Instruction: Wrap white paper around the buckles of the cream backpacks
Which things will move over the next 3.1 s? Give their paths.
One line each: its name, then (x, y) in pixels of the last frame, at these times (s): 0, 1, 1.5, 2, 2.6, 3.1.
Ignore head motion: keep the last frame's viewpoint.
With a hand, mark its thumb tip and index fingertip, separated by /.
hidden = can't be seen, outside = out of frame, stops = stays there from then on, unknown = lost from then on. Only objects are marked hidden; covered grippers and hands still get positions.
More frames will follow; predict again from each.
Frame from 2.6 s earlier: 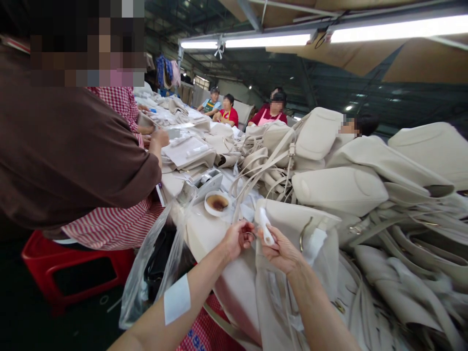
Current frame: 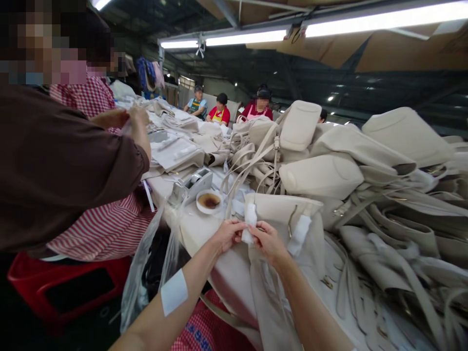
cream backpack: (285, 255) (285, 259) (283, 254) (282, 250) (277, 246) (276, 223)
left hand: (251, 225)/(244, 230) (252, 226)/(244, 230) (250, 225)/(242, 230) (245, 216)/(244, 228) (250, 217)/(245, 221) (255, 226)/(252, 224)
right hand: (248, 226)/(252, 231) (251, 227)/(249, 231) (249, 227)/(250, 231) (253, 221)/(252, 230) (307, 216)/(317, 220) unknown

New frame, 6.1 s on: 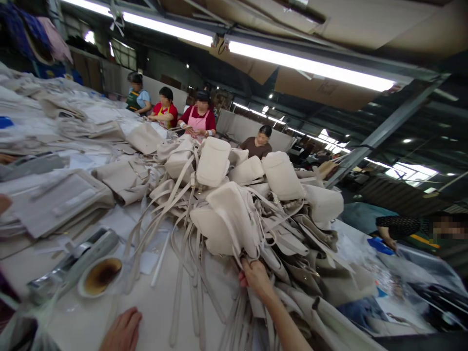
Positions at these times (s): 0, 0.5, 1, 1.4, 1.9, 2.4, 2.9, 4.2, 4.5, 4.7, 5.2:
cream backpack: (238, 222) (233, 240) (222, 282) (222, 282) (232, 299) (239, 301) outside outside outside outside hidden

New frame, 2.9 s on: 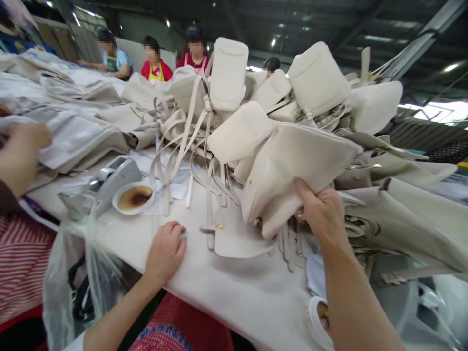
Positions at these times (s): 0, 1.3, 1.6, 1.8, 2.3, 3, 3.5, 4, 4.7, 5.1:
cream backpack: (289, 180) (256, 266) hidden hidden hidden outside outside (232, 318) (231, 302) (229, 302)
left hand: (183, 236)/(186, 232) (177, 238)/(183, 234) (211, 246)/(210, 207) (242, 240)/(226, 207) (221, 224)/(222, 223) (249, 285)/(242, 255) (248, 313)/(225, 315) (231, 300)/(214, 305) (219, 285)/(210, 292) (219, 287)/(212, 293)
right hand: (294, 181)/(291, 192) (283, 201)/(286, 198) (274, 174)/(276, 178) (228, 197)/(227, 204) (317, 311)/(304, 253) (242, 257)/(238, 261) (250, 297)/(248, 285) outside/(405, 350) outside/(369, 339) (322, 318)/(314, 306)

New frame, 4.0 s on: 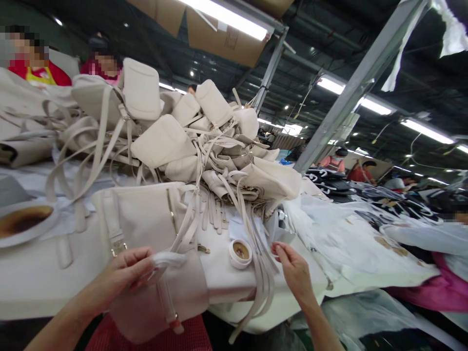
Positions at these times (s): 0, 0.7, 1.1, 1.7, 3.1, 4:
cream backpack: (150, 249) (152, 248) (150, 247) (150, 247) (150, 248) (143, 268)
left hand: (159, 258)/(147, 277) (148, 255)/(143, 272) (148, 255)/(145, 272) (146, 256)/(143, 274) (142, 254)/(142, 271) (144, 301)/(144, 311)
right hand: (276, 246)/(272, 245) (264, 258)/(259, 250) (238, 255)/(234, 251) (253, 235)/(252, 240) (228, 217)/(222, 219) outside

